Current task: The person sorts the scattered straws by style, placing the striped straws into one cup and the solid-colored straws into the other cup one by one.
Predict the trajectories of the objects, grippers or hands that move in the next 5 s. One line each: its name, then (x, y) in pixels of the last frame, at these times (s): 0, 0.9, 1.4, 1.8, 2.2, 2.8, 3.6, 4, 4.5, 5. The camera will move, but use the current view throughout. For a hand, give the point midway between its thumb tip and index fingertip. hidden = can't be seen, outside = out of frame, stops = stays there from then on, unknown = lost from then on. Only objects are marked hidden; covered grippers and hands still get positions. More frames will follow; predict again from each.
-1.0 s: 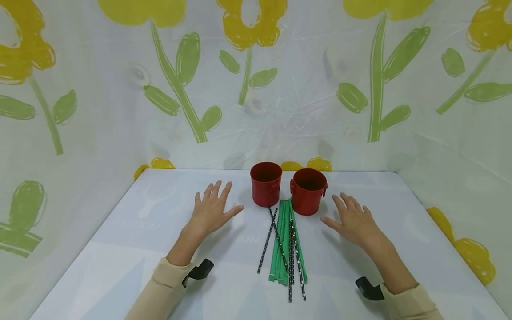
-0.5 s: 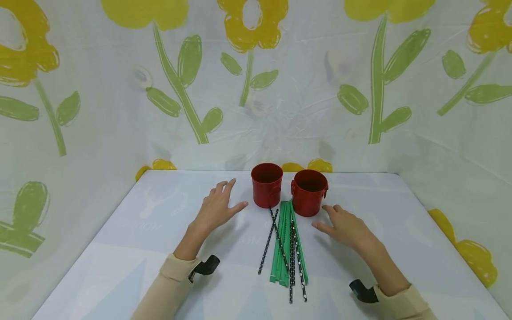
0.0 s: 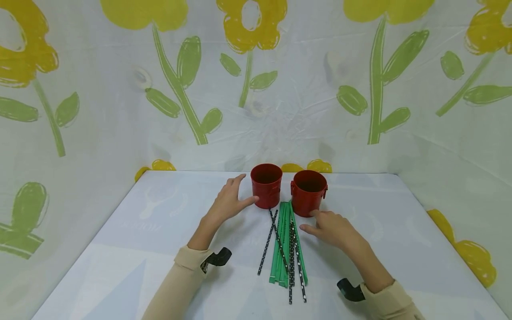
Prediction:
black patterned straw: (279, 242) (279, 242) (279, 242) (279, 242) (279, 242) (279, 242) (279, 242) (222, 251) (240, 251) (254, 247)
black patterned straw: (299, 262) (299, 262) (299, 262) (299, 262) (300, 262) (301, 263) (306, 262) (319, 261) stops
left hand: (249, 187) (260, 179) stops
right hand: (305, 225) (293, 228) (291, 229) (291, 229) (290, 227) (289, 226) (291, 223) stops

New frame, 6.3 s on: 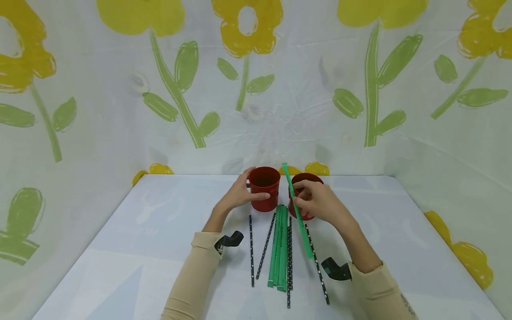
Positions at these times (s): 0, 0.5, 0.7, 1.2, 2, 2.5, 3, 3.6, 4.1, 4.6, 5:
green wrapped straw: (298, 211) (292, 183) (289, 170) (279, 142) (271, 148) (266, 162) (265, 165) (266, 164) (264, 168) stops
right hand: (291, 196) (288, 171) (287, 159) (277, 137) (270, 145) (265, 161) (264, 163) (264, 162) (265, 163) (270, 167) (276, 177)

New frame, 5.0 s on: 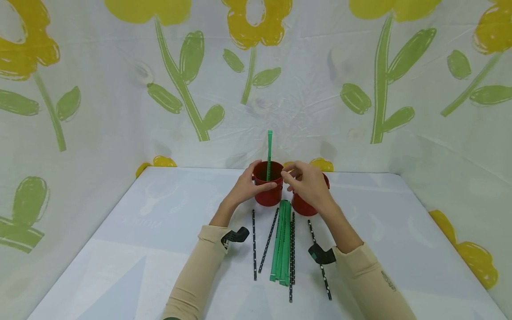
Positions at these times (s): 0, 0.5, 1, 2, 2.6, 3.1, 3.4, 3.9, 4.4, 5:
right hand: (282, 173) (284, 192) (282, 207) (283, 219) (284, 217) (285, 215) (285, 215) (285, 214) (285, 211) (284, 208)

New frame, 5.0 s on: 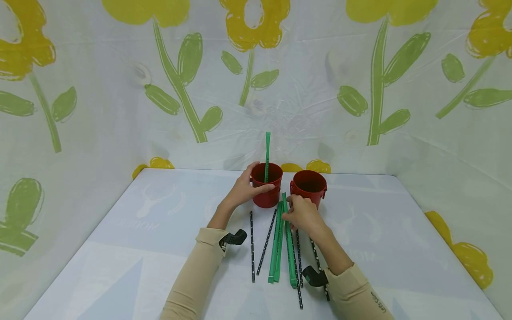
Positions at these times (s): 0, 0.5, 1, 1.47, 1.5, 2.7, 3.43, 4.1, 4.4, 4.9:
green wrapped straw: (289, 236) (289, 235) (288, 230) (287, 226) (287, 225) (286, 212) (288, 203) (291, 173) (290, 159) (288, 136)
right hand: (282, 210) (283, 208) (283, 204) (283, 199) (283, 198) (283, 188) (286, 181) (291, 153) (291, 140) (288, 116)

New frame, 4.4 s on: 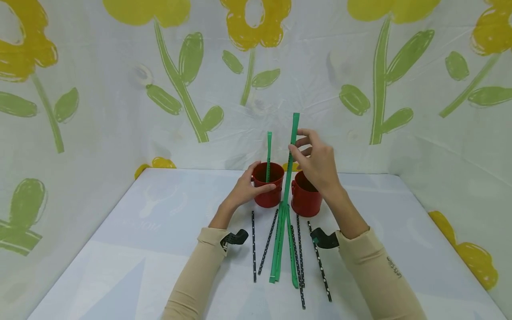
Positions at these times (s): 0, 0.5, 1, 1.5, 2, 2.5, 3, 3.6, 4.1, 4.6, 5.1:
green wrapped straw: (291, 159) (290, 136) (285, 137) (277, 152) (275, 160) (271, 165) (271, 165) (266, 164) stops
right hand: (292, 139) (290, 116) (285, 119) (277, 136) (275, 145) (270, 153) (271, 154) (272, 152) (275, 155) (275, 163) (278, 173)

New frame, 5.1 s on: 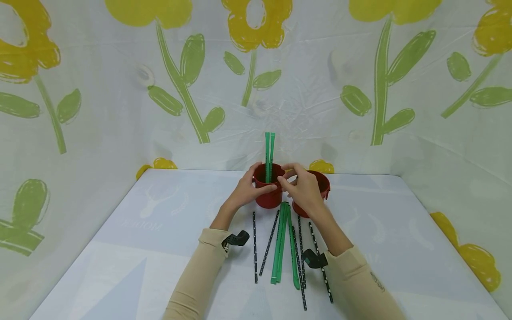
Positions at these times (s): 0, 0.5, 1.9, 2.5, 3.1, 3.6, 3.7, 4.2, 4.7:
right hand: (279, 173) (282, 183) (282, 200) (283, 214) (284, 219) (283, 220) (283, 221) (284, 228) (286, 228)

